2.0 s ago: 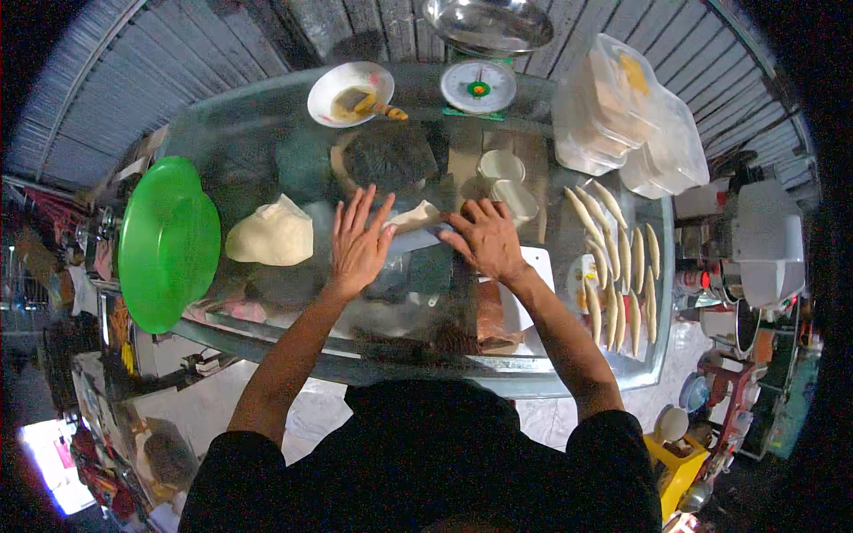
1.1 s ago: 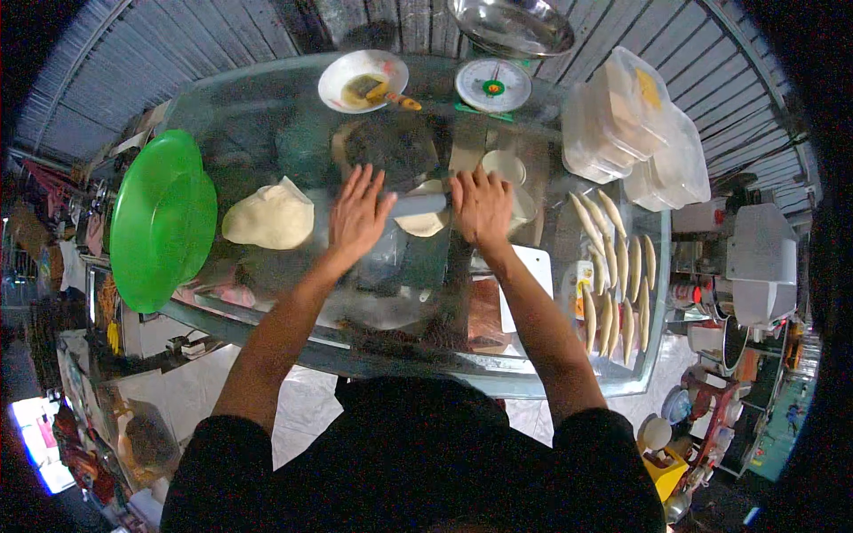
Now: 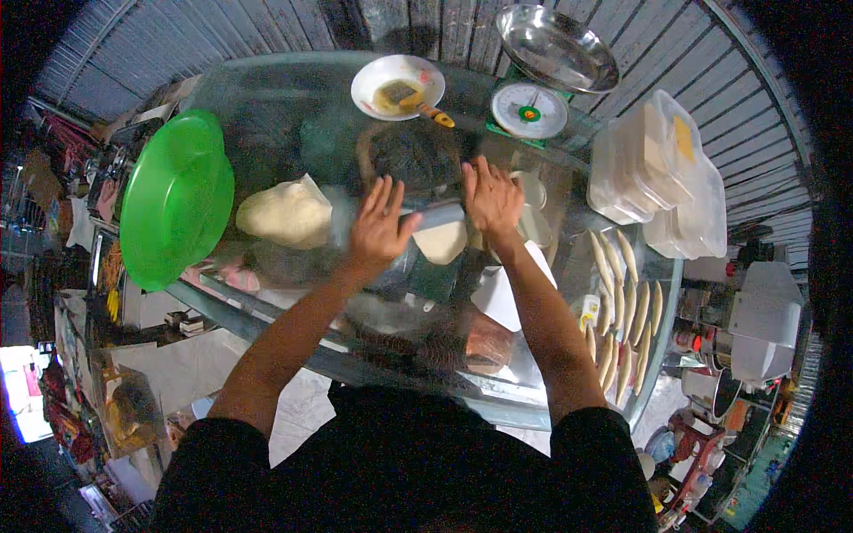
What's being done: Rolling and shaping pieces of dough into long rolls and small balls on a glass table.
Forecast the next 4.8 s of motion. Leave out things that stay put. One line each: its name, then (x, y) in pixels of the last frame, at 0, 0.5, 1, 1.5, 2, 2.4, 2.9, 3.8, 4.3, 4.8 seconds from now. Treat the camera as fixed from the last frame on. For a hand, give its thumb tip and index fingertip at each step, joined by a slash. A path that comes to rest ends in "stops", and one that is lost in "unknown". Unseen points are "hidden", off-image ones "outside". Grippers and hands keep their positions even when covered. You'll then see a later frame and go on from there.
gray rolling pin: (437, 216) (450, 265) (455, 255) (473, 203) (462, 224) (527, 221) (566, 220) stops
left hand: (416, 218)/(396, 181) (443, 296)/(421, 241) (440, 259)/(429, 207) (458, 170)/(434, 134) (442, 241)/(416, 192) (417, 231)/(405, 190) (428, 201)/(428, 187) (435, 201)/(439, 187) (432, 214)/(442, 199) (439, 235)/(443, 204)
right hand: (467, 168)/(478, 169) (491, 242)/(502, 235) (493, 232)/(503, 218) (504, 162)/(511, 153) (481, 217)/(499, 207) (534, 255)/(552, 240) (513, 228)/(517, 200) (447, 201)/(456, 184) (460, 239)/(460, 213) (454, 239)/(457, 207)

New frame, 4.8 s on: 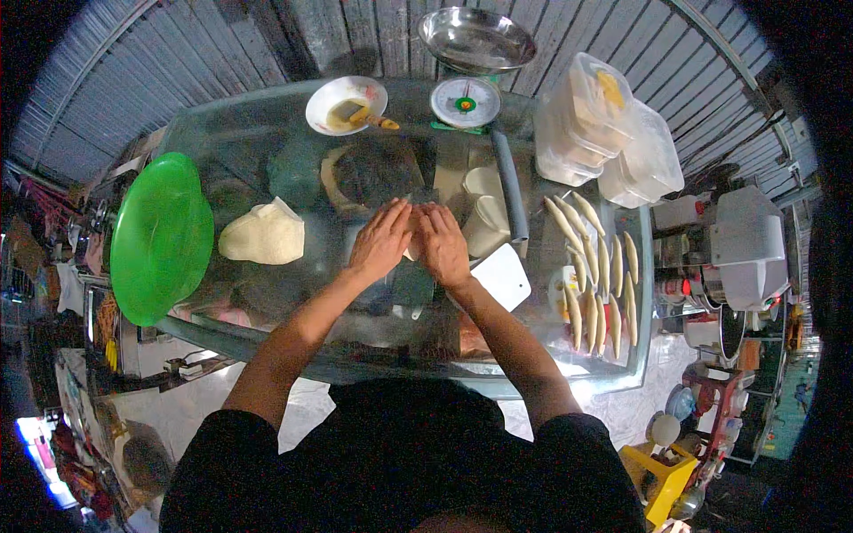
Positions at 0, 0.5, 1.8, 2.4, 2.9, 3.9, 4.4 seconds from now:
small piece of dough: (412, 239) (409, 232) (398, 236) (409, 242) (407, 255) (423, 200) (422, 203)
left hand: (407, 234)/(406, 205) (401, 226)/(393, 196) (398, 248)/(388, 212) (408, 257)/(399, 217) (408, 274)/(400, 231) (414, 206)/(402, 174) (423, 226)/(420, 188)
right hand: (422, 235)/(419, 205) (424, 232)/(425, 199) (416, 254)/(413, 219) (422, 246)/(424, 215) (423, 264)/(419, 231) (435, 203)/(445, 173) (414, 211)/(428, 181)

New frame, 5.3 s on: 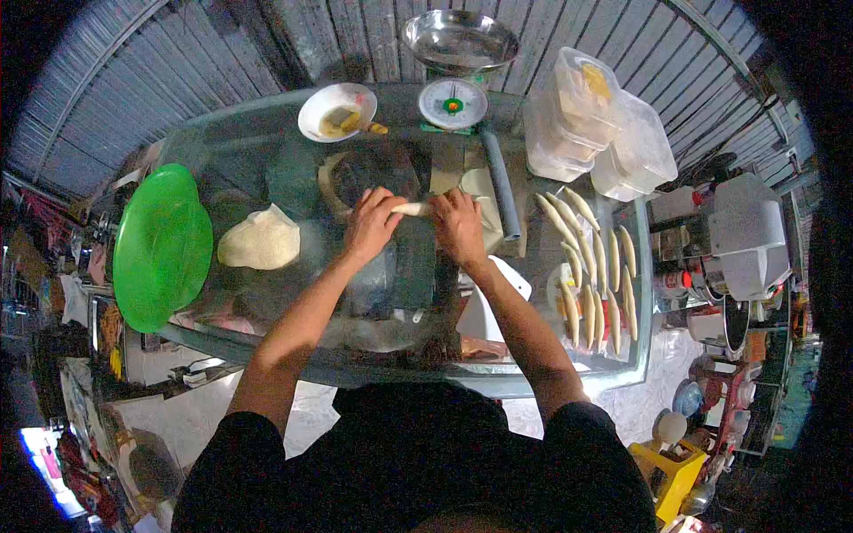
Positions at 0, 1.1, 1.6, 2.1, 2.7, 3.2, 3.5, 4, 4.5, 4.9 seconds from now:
small piece of dough: (413, 209) (424, 220) (423, 230) (419, 247) (417, 260) (600, 204) (589, 201) (596, 206) stops
white plastic dough scraper: (493, 298) (493, 298) (493, 298) (493, 298) (493, 298) (493, 298) (493, 298) (493, 298) (475, 309) (463, 303)
left hand: (398, 221)/(399, 196) (416, 262)/(405, 219) unknown
right hand: (437, 220)/(434, 199) (428, 254)/(438, 219) (424, 253)/(444, 218) (425, 266)/(437, 230) (415, 270)/(414, 244) (588, 203)/(593, 199) (584, 206)/(593, 192) (492, 292)/(506, 253) (470, 320)/(497, 268) (461, 311)/(493, 263)

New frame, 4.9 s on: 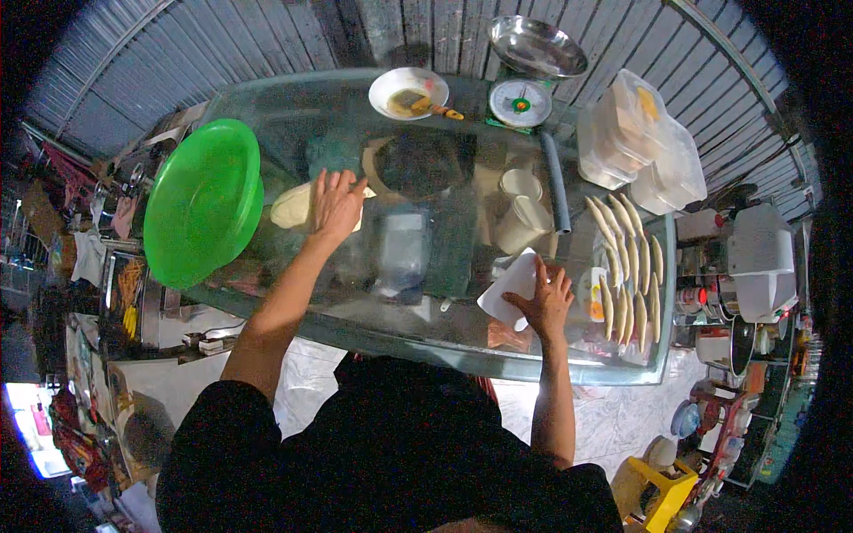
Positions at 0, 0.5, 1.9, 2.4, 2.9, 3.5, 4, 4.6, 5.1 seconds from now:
white plastic dough scraper: (513, 289) (497, 276) (451, 258) (384, 197) (368, 193) (346, 189) (427, 198) (494, 249) (587, 256)
left hand: (365, 196)/(366, 184) (364, 204)/(366, 195) (435, 266)/(420, 242) (351, 212)/(354, 188) (355, 216)/(356, 196) (351, 222)/(348, 198) (353, 197)/(353, 189) (426, 201)/(425, 174) (456, 189)/(472, 194)
right hand: (505, 299)/(539, 256) (491, 287)/(516, 253) (465, 250)/(470, 248) (389, 198)/(398, 172) (375, 204)/(376, 173) (354, 191)/(351, 175) (416, 192)/(435, 171) (501, 247)/(505, 236) (594, 252)/(609, 240)

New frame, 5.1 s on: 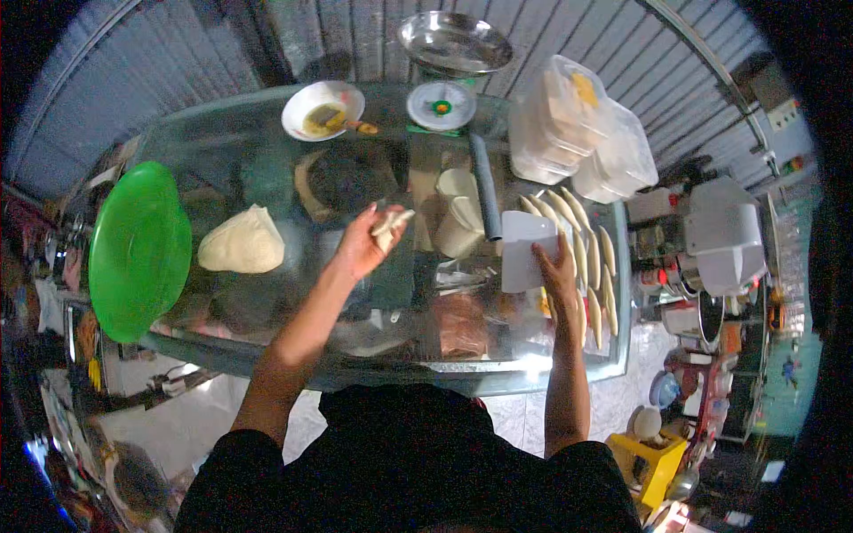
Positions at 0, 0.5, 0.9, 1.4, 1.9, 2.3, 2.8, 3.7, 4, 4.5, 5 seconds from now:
gray rolling pin: (485, 187) (485, 187) (485, 187) (485, 187) (477, 183) (477, 219) (405, 229) (396, 221) (400, 262) (393, 240) (392, 219)
small piece of dough: (389, 228) (381, 247) (370, 244) (406, 242) (397, 233) (406, 233) (403, 233) (397, 232) (398, 259) (394, 230) (394, 220)
left hand: (376, 205)/(395, 208) (388, 216)/(397, 222) (363, 209)/(372, 230) (400, 226)/(407, 227) (398, 218)/(403, 215) (407, 236)/(412, 209) (383, 197)/(378, 162) (378, 190)/(371, 166) (372, 265)/(355, 230) (360, 209)/(361, 189) (361, 186)/(352, 186)
right hand: (535, 249)/(551, 233) (495, 251)/(502, 221) (452, 271)/(449, 250) (422, 253)/(421, 230) (464, 198)/(482, 168) (478, 250)/(487, 214) (432, 255)/(424, 219) (431, 200)/(435, 189) (422, 255)/(426, 232) (424, 211)/(427, 199) (424, 186)/(428, 180)

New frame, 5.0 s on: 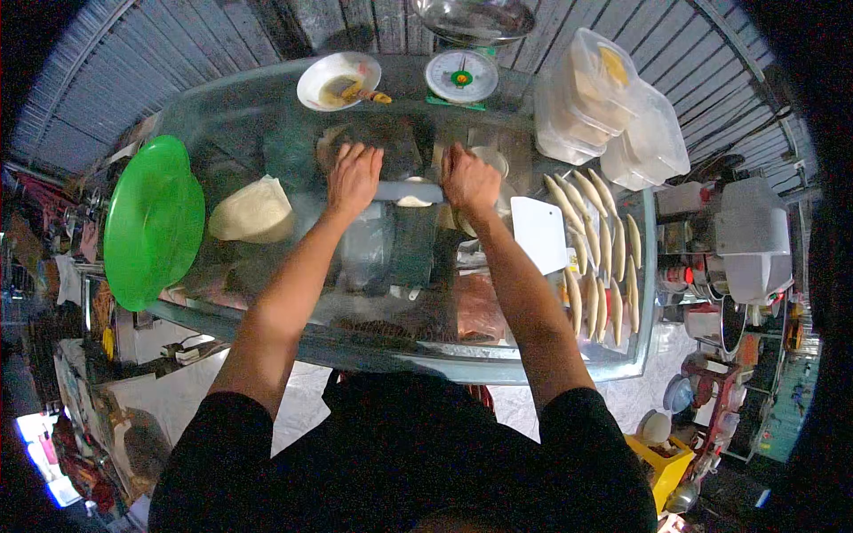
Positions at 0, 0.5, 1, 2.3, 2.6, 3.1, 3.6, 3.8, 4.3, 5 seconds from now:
gray rolling pin: (411, 192) (409, 215) (408, 175) (408, 201) (407, 210) (413, 176) (411, 225) (415, 238) (522, 164) (517, 166)
left hand: (380, 156)/(372, 156) (380, 194)/(376, 172) (374, 134)/(386, 117) (379, 210)/(365, 178) (382, 222)/(366, 182) (389, 161)/(383, 142) (389, 253)/(374, 211) (389, 265)/(375, 223) (412, 173)/(409, 165) (410, 189)/(409, 183)
right hand: (446, 160)/(452, 154) (440, 186)/(446, 166) (436, 151)/(440, 142) (432, 183)/(443, 184) (428, 200)/(440, 199) (440, 145)/(450, 149) (433, 241)/(439, 214) (443, 253)/(443, 226) (524, 191)/(538, 172) (432, 206)/(437, 168)

